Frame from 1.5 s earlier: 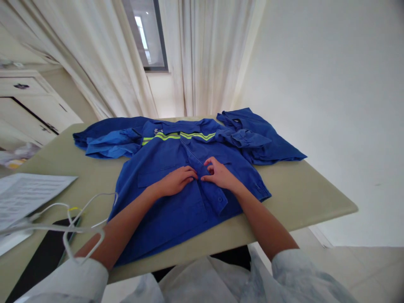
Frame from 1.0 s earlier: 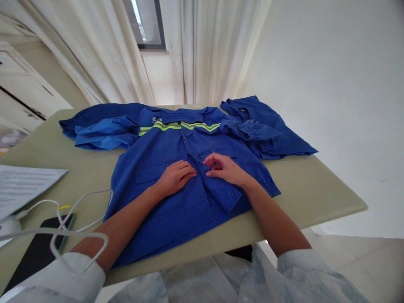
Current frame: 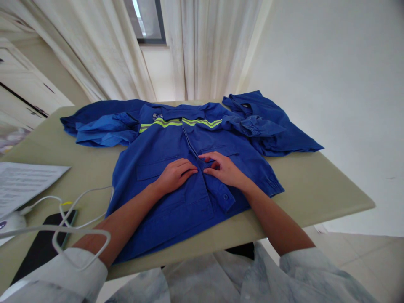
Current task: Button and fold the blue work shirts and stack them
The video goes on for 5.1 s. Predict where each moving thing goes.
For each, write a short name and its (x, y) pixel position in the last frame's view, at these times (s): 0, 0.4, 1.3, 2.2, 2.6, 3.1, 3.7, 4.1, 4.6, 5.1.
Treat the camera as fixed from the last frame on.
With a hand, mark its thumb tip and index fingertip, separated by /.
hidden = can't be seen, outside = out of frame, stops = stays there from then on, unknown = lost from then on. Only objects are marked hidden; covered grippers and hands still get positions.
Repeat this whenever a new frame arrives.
left hand: (196, 172)/(197, 172) (196, 173)/(198, 171) (196, 172)/(198, 172) (196, 169)/(197, 170) (197, 169)/(195, 169) (200, 171)/(193, 167) (200, 175)/(193, 168) (199, 174)/(186, 167) (201, 174)/(193, 174) (200, 173)/(191, 175)
right hand: (205, 172)/(199, 158) (206, 171)/(200, 158) (203, 172)/(201, 173) (198, 169)/(200, 172) (195, 170)/(199, 171) (196, 172)/(198, 172) (200, 173)/(198, 172) stops

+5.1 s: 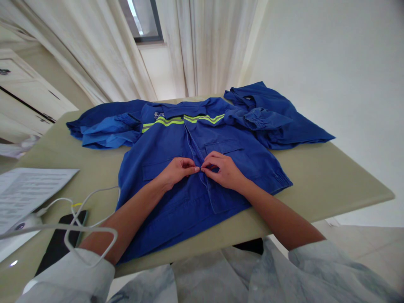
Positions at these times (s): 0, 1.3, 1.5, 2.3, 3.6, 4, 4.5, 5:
blue work shirt with yellow stripes: (195, 155) (195, 155) (195, 156) (194, 156) (197, 162) stops
left hand: (204, 169)/(195, 172) (203, 165)/(195, 170) (199, 167)/(196, 167) (187, 158)/(192, 151) (194, 157)/(195, 158) (193, 154)/(195, 158) (193, 152)/(194, 156) (193, 155)/(193, 157)
right hand: (204, 169)/(203, 170) (203, 173)/(201, 167) (203, 173)/(201, 169) (198, 160)/(194, 150) (198, 159)/(197, 158) (197, 156)/(195, 156) stops

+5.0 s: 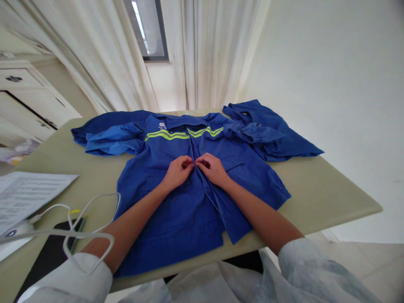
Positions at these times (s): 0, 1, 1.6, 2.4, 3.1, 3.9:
left hand: (194, 165)/(193, 166) (197, 163)/(194, 163) (197, 165)/(191, 158) (195, 163)/(190, 158) (188, 151)/(193, 146) (189, 148)/(192, 143)
right hand: (196, 163)/(195, 164) (197, 164)/(196, 165) (198, 164)/(195, 163) (194, 167)/(198, 161) (198, 164)/(196, 157) (194, 149)/(195, 147)

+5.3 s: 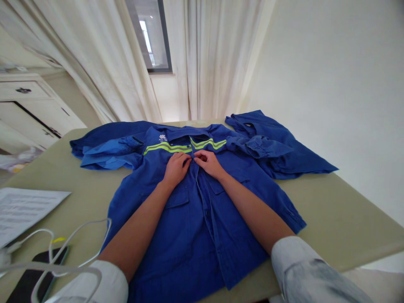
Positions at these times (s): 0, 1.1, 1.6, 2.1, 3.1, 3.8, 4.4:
left hand: (190, 159)/(191, 160) (189, 159)/(191, 159) (189, 159)/(190, 159) (192, 158)/(191, 159) (189, 157)/(187, 154) (186, 157)/(188, 154) (188, 163)/(190, 152)
right hand: (194, 159)/(192, 157) (193, 160)/(190, 159) (193, 161)/(190, 158) (193, 159)/(191, 159) (190, 159)/(191, 159) (191, 160)/(191, 159) (206, 145)/(208, 136)

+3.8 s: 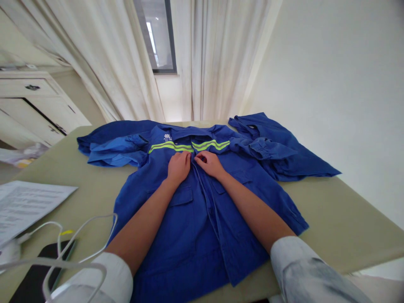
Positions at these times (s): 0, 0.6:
right hand: (195, 160)/(195, 159) (210, 145)/(213, 137)

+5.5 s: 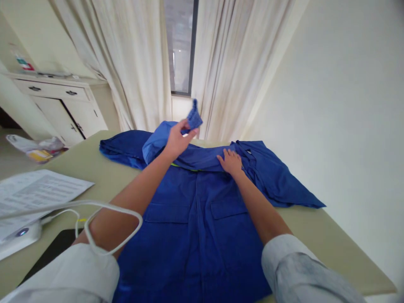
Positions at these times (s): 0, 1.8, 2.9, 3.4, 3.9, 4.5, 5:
blue work shirt with yellow stripes: (196, 202) (193, 203) (201, 209) (203, 213) (207, 198) (207, 182) (201, 169)
right hand: (217, 155)/(222, 149) (226, 155)/(233, 148) (262, 272)/(254, 232) (333, 301)/(285, 269) (299, 215)/(284, 202) (293, 170)/(291, 165) (245, 165)/(250, 158)

